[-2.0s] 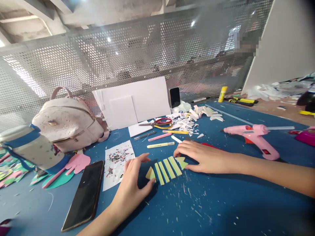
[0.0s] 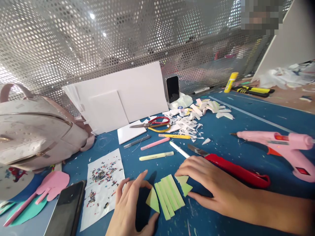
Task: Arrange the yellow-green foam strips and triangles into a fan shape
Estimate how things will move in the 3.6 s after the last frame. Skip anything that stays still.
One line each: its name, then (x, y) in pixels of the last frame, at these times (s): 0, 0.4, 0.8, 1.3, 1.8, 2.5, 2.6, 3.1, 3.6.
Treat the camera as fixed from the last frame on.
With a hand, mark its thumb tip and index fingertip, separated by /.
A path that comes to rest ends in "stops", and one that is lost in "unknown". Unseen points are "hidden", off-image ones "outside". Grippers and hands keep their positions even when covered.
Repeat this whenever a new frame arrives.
yellow-green foam triangle: (153, 200) (149, 207) stops
right hand: (190, 193)/(177, 180) (193, 210)/(171, 175) (179, 219)/(159, 181) (184, 210)/(162, 177) (185, 210)/(166, 176) (185, 204)/(171, 172) (184, 206)/(171, 172) (195, 194)/(171, 171) (187, 205)/(166, 173)

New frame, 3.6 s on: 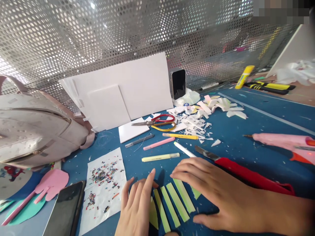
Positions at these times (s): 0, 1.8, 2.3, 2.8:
right hand: (195, 215)/(172, 178) outside/(189, 228) (190, 219)/(166, 208) (103, 120)/(100, 118)

